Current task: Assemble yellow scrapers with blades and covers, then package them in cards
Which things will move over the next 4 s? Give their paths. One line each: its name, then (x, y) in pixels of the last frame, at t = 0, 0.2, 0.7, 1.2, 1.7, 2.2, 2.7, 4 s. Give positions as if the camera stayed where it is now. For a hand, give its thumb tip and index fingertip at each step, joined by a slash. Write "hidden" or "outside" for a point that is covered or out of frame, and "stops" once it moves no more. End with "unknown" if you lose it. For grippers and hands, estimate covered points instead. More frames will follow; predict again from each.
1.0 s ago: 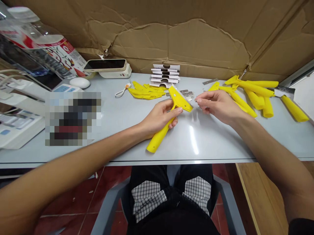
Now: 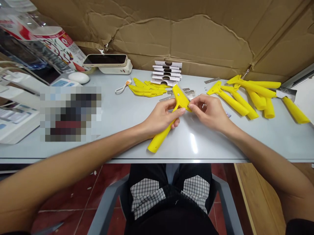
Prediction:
yellow scraper: (169, 123) (169, 123) (170, 122) (170, 123) (169, 122) (172, 113) (176, 111) (172, 119)
left hand: (192, 111)/(184, 110) (193, 111)/(185, 110) (192, 112)/(186, 109) (192, 112)/(187, 110) (191, 112)/(188, 110) (178, 114)/(188, 101) (176, 114)/(188, 107) (184, 110)/(183, 103)
right hand: (189, 105)/(189, 108) (189, 105)/(189, 108) (186, 107)/(191, 104) (186, 107)/(193, 103) (187, 105)/(191, 102) (189, 104)/(194, 102) (187, 105)/(192, 103) (211, 105)/(205, 106)

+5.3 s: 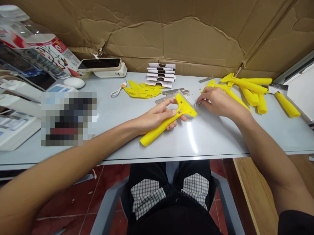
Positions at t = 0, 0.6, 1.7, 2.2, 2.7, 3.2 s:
right hand: (203, 100)/(197, 103) (186, 108)/(184, 112) (185, 106)/(185, 109) (178, 109)/(189, 104) (206, 106)/(210, 102) (208, 108)/(209, 105)

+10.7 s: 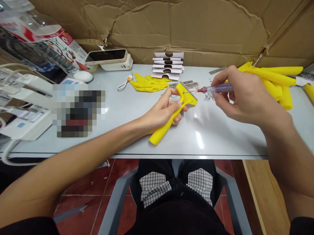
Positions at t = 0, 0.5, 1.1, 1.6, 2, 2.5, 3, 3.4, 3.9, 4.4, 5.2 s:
yellow scraper: (173, 117) (173, 117) (173, 117) (173, 118) (173, 118) (172, 118) (172, 116) (172, 114) (172, 115) (174, 114) (182, 112)
clear-handled screwdriver with red collar: (210, 89) (211, 90) (209, 88) (210, 90) (210, 90) (211, 92) (215, 92) (229, 88) (226, 93) (226, 97) (228, 96)
left hand: (184, 104)/(179, 96) (185, 103)/(178, 96) (185, 104)/(178, 96) (186, 105)/(180, 96) (186, 105)/(180, 96) (186, 104)/(179, 96) (184, 103)/(182, 93) (182, 101)/(184, 99) (184, 100)/(185, 104) (189, 96)/(185, 99) (191, 98)/(182, 91)
right hand: (215, 97)/(213, 88) (215, 97)/(212, 87) (214, 95)/(210, 87) (211, 98)/(211, 88) (212, 92)/(214, 91) (210, 93)/(212, 94) (216, 95)/(205, 90) (230, 91)/(228, 87) (228, 95)/(225, 92) (221, 89)/(222, 85) (174, 123)/(186, 115)

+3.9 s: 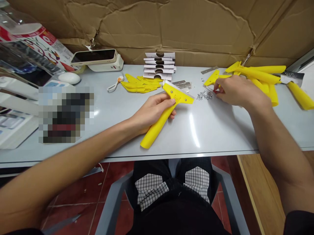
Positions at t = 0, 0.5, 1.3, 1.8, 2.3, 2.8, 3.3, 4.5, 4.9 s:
yellow scraper: (164, 116) (166, 114) (174, 111) (177, 109) (178, 113) (179, 109) (181, 109) (181, 109) (209, 74)
black and white packaging card: (160, 55) (160, 55) (160, 55) (160, 55) (160, 55) (160, 55) (160, 55) (161, 27) (176, 90)
left hand: (176, 100)/(177, 104) (180, 95)/(177, 99) (181, 98)/(174, 91) (180, 101)/(162, 78) (182, 100)/(176, 90) (175, 95)/(169, 80) (149, 55)/(148, 54) (142, 31)/(140, 34) (167, 93)/(159, 98)
right hand: (219, 93)/(217, 91) (212, 88)/(212, 84) (166, 123)/(179, 114) (167, 124)/(171, 116) (169, 128)/(173, 121) (174, 122)/(171, 112) (176, 121)/(173, 110) (176, 120)/(175, 110) (201, 78)/(203, 77)

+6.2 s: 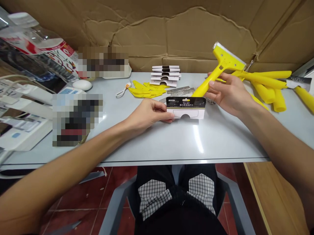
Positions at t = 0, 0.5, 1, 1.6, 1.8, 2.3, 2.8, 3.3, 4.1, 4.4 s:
yellow scraper: (215, 75) (203, 88) (196, 97) (175, 128) (174, 128) (179, 116) (184, 119) (189, 132) stops
black and white packaging card: (185, 108) (187, 108) (183, 118) (184, 110) (182, 106) (179, 88) (175, 93) (180, 110) (183, 109) (183, 109)
left hand: (179, 117)/(169, 120) (179, 108)/(166, 112) (184, 126)/(180, 100) (186, 117)/(175, 92) (186, 112)/(175, 88) (184, 94)/(169, 78) (178, 98)/(172, 84) (178, 111)/(184, 102) (160, 129)/(163, 119) (166, 133)/(164, 116)
right hand: (203, 81)/(210, 77) (191, 102)/(198, 89) (194, 93)/(199, 88) (190, 98)/(193, 96) (191, 96)/(192, 100) (180, 119)/(183, 100) (180, 128)/(186, 94) (194, 114)/(189, 112) (200, 119)/(194, 112) (198, 127)/(200, 111)

